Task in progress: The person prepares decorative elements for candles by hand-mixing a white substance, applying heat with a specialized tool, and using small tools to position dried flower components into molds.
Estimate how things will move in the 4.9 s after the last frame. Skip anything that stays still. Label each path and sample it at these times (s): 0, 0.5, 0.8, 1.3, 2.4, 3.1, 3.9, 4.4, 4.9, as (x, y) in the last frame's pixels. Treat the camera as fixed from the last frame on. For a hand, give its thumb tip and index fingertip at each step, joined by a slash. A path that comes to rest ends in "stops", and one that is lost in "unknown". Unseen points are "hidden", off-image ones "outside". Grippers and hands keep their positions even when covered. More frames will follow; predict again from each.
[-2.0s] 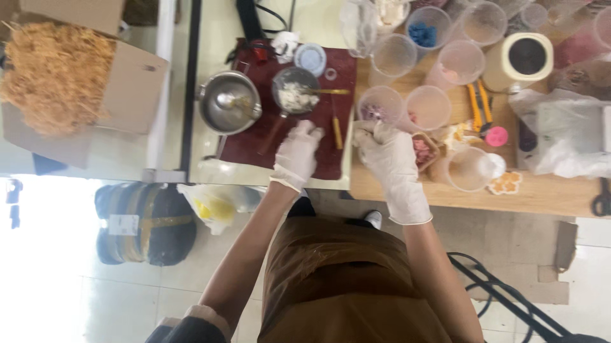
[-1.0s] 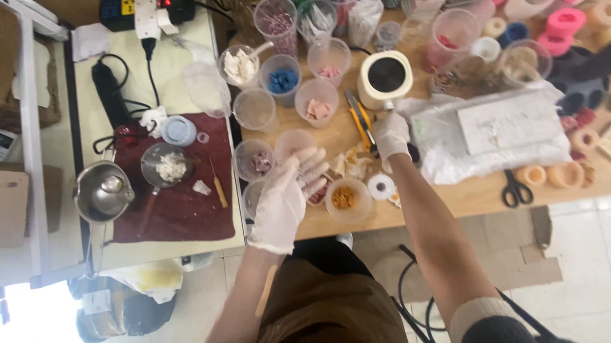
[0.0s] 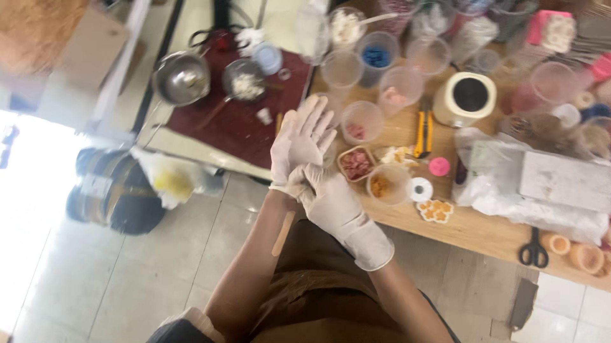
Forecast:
thin black spatula handle: hidden hidden (242, 167) (220, 156) (178, 108) (187, 104) (196, 100) (149, 103) (116, 102)
white silicone spatula head: (264, 116) (264, 116) (264, 116) hidden (195, 88) (202, 85) (205, 85) (155, 85) (117, 82)
left hand: (288, 114)/(314, 98) (183, 146)/(230, 121) (242, 178)/(261, 180) (205, 164)/(211, 172) (167, 116)/(177, 121) (178, 116)/(192, 122) (189, 107)/(201, 114) (141, 110)/(151, 113) (109, 109)/(122, 113)
right hand: (288, 188)/(294, 173) (227, 203)/(225, 211) (253, 132)/(248, 131) (258, 131)/(272, 130) (201, 87)/(211, 73) (205, 88)/(214, 74) (205, 87)/(208, 72) (211, 80)/(209, 59) (160, 133)/(178, 132)

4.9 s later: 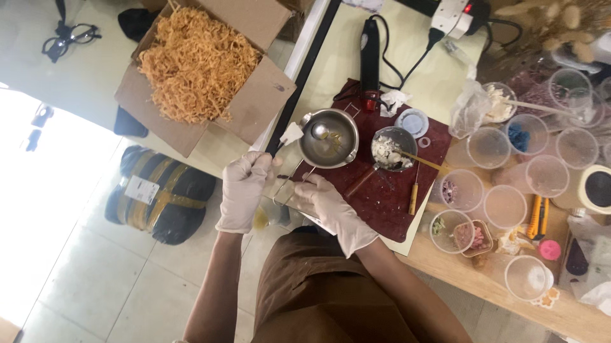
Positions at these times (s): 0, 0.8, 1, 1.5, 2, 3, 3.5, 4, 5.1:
black heat gun with red nozzle: (369, 62) (369, 62) (369, 62) (371, 69) (429, 36) (498, 93) (509, 116) (510, 129) (501, 139)
thin black spatula handle: (277, 151) (280, 145) (288, 137) (299, 134) (321, 142) (366, 157) (366, 160) (368, 162) (368, 154)
white silicone spatula head: (291, 133) (297, 130) (306, 125) (318, 120) (341, 131) (382, 155) stops
left hand: (269, 158)/(279, 163) (270, 155)/(280, 159) (279, 145)/(287, 151) (290, 139)/(292, 151) (309, 145)/(311, 154) (355, 158)/(350, 158) (346, 163)/(349, 161) (356, 169)/(355, 167) (355, 152)/(360, 150)
right hand: (296, 183)/(298, 176) (295, 191)/(297, 188) (295, 171)/(295, 167) (363, 57)/(381, 46) outside/(420, 14) (557, 85)/(513, 60) (497, 120)/(513, 100) (487, 134)/(509, 109) (468, 134)/(499, 109)

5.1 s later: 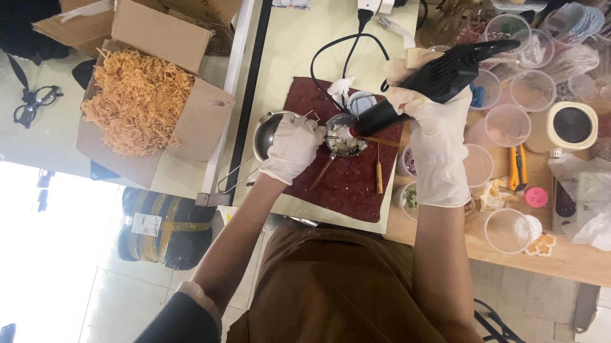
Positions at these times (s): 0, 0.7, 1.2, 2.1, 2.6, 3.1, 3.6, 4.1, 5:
thin black spatula handle: (327, 136) (329, 139) (331, 139) (328, 141) (332, 143) (333, 146) (334, 146) (333, 142) (335, 141)
left hand: (314, 138)/(318, 135) (320, 143)/(321, 139) (321, 147)/(327, 153) (322, 145)/(328, 155) (323, 150)/(329, 155) (327, 155)/(330, 159) (328, 157)/(331, 159) (327, 152)/(330, 155) (329, 151)/(331, 154)
right hand: (392, 92)/(413, 60) (405, 94)/(431, 66) (405, 97)/(429, 63) (407, 99)/(429, 70) (404, 101)/(425, 68) (403, 97)/(421, 68) (397, 97)/(415, 69) (391, 100)/(410, 70) (401, 101)/(423, 70)

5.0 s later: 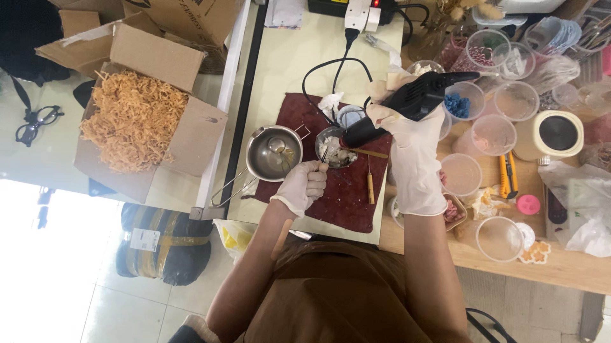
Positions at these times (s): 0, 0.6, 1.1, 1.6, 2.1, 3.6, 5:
black heat gun with red nozzle: (403, 105) (402, 106) (403, 103) (394, 101) (348, 79) (383, 91) (363, 84)
left hand: (319, 164)/(321, 168) (318, 164)/(324, 170) (305, 162)/(304, 158) (301, 155)/(304, 153) (312, 147)/(311, 141) (307, 145)/(309, 154) (307, 145)/(306, 140)
right hand: (381, 115)/(399, 86) (385, 114)/(402, 85) (380, 111)/(398, 82) (371, 109)/(389, 78) (319, 100)/(329, 70) (353, 100)/(368, 72) (336, 96)/(343, 64)

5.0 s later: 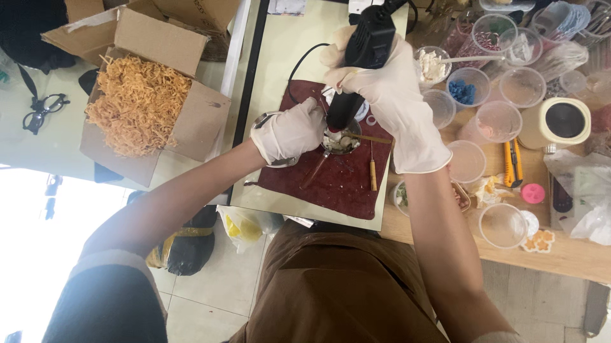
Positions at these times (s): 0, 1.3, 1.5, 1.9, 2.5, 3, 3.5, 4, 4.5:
black heat gun with red nozzle: (361, 65) (374, 64) (375, 64) (391, 66) (383, 76) (386, 75) (378, 65) (380, 62) (383, 62)
left hand: (307, 132)/(307, 127) (311, 124)/(312, 116) (312, 123)/(314, 116) (304, 134)/(305, 134) (302, 133)/(305, 140) (309, 131)/(311, 144) (308, 134)/(306, 132) (311, 125)/(313, 114) (312, 126)/(312, 116)
right hand: (334, 78)/(341, 44) (348, 81)/(357, 45) (346, 79)/(359, 45) (367, 77)/(380, 44) (354, 88)/(369, 59) (357, 87)/(371, 55) (351, 77)/(362, 47) (362, 76)/(365, 42) (365, 76)/(370, 40)

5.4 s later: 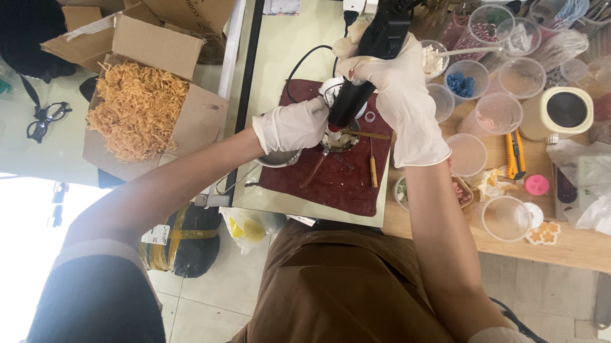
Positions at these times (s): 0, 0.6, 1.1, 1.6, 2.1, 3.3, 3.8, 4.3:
black heat gun with red nozzle: (372, 57) (387, 56) (401, 67) (409, 66) (406, 67) (392, 65) (411, 74) (415, 79)
left hand: (309, 127)/(309, 117) (305, 128)/(304, 126) (297, 131)/(300, 134) (307, 123)/(305, 129) (312, 127)/(309, 134) (308, 133)/(310, 125) (316, 126)/(314, 121) (317, 125)/(317, 121)
right hand: (355, 72)/(357, 39) (368, 73)/(374, 37) (381, 80)/(391, 44) (386, 82)/(395, 44) (385, 81)/(396, 42) (367, 77)/(376, 42) (392, 87)/(400, 48) (396, 86)/(415, 46)

